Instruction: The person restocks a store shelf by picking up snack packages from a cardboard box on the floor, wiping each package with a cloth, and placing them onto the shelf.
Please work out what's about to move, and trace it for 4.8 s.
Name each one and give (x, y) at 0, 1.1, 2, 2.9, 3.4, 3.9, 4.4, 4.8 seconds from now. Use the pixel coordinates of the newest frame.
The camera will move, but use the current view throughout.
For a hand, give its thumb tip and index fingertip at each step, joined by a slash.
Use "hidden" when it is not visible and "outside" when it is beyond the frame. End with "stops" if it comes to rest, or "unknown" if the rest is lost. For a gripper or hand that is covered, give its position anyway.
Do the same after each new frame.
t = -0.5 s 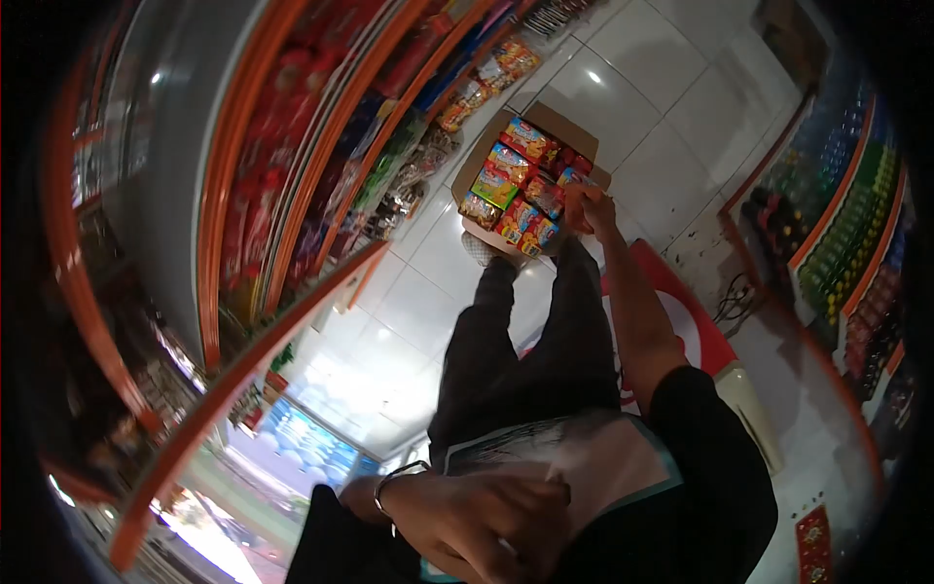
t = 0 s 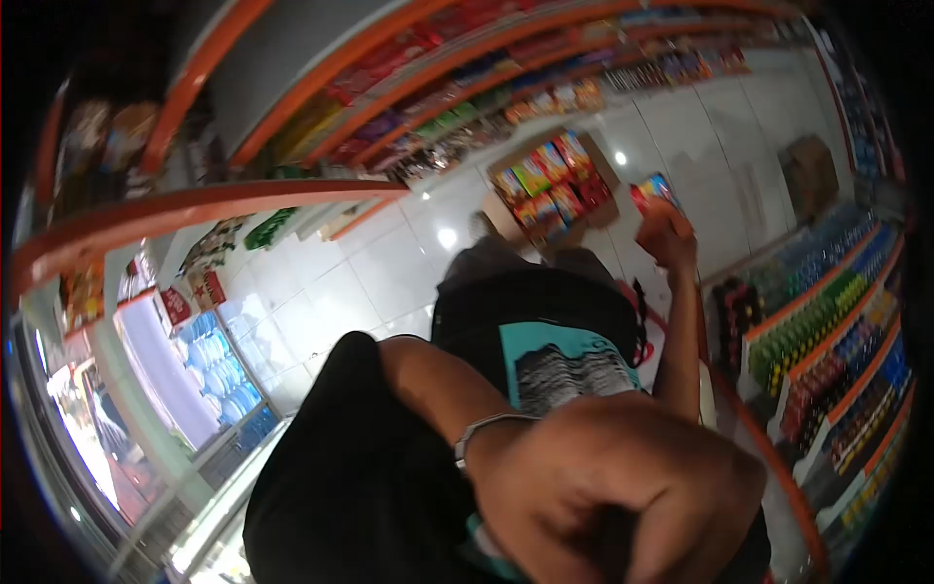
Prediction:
red and blue cracker package: (654, 194) (502, 124) (469, 95) (471, 172) (436, 121) (444, 133) (447, 134) (466, 133)
orange cloth: (657, 225) (558, 210) (435, 182) (469, 138) (469, 149) (477, 112) (495, 151) (522, 159)
left hand: outside (469, 139)/(496, 103) (430, 116)/(483, 107) (452, 134)/(470, 115) (382, 107)/(453, 85) (398, 115)/(463, 93) (397, 125)/(454, 105) (395, 118)/(433, 92)
right hand: (657, 214)/(662, 220) (578, 184)/(554, 164) (433, 231)/(411, 156) (456, 140)/(453, 102) (456, 186)/(462, 105) (481, 142)/(479, 85) (488, 189)/(483, 133) (529, 153)/(515, 98)

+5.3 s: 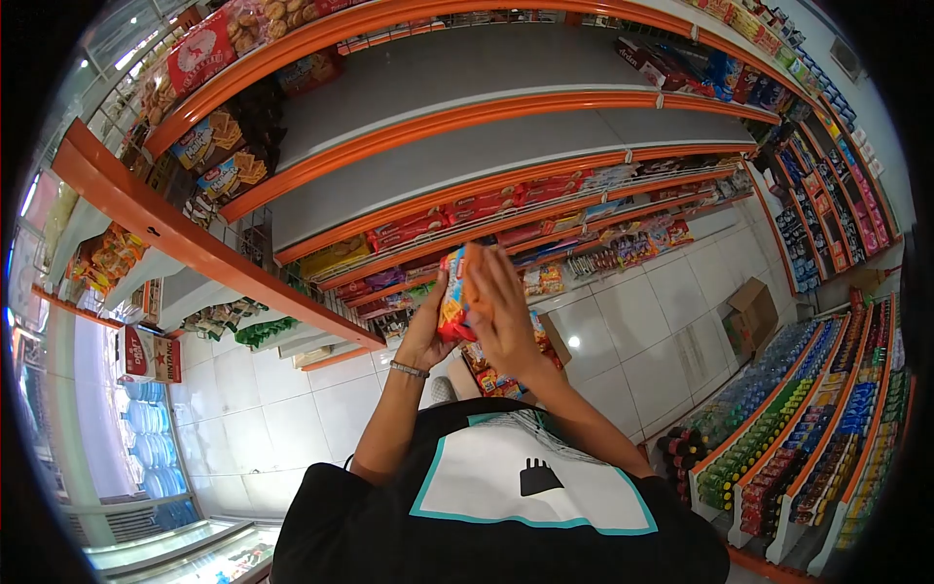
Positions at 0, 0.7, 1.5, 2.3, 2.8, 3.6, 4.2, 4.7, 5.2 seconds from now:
red and blue cracker package: (458, 293) (456, 283) (436, 293) (460, 312) (438, 291) (451, 289) (461, 270) (353, 169) (338, 100)
orange cloth: (476, 280) (472, 297) (446, 309) (493, 270) (458, 298) (488, 329) (492, 322) (531, 303) (586, 381)
left hand: (441, 277)/(471, 281) (435, 270)/(467, 269) (416, 278)/(445, 274) (438, 286)/(465, 285) (418, 283)/(455, 273) (412, 273)/(449, 265) (433, 282)/(405, 233) (343, 194)/(316, 166) (322, 104)/(296, 93)
right hand: (471, 312)/(481, 262) (474, 324)/(477, 280) (447, 351)/(442, 304) (481, 281)/(469, 261) (451, 329)/(448, 290) (492, 277)/(473, 270) (505, 271)/(487, 262) (541, 286)/(529, 279) (597, 363)/(590, 362)

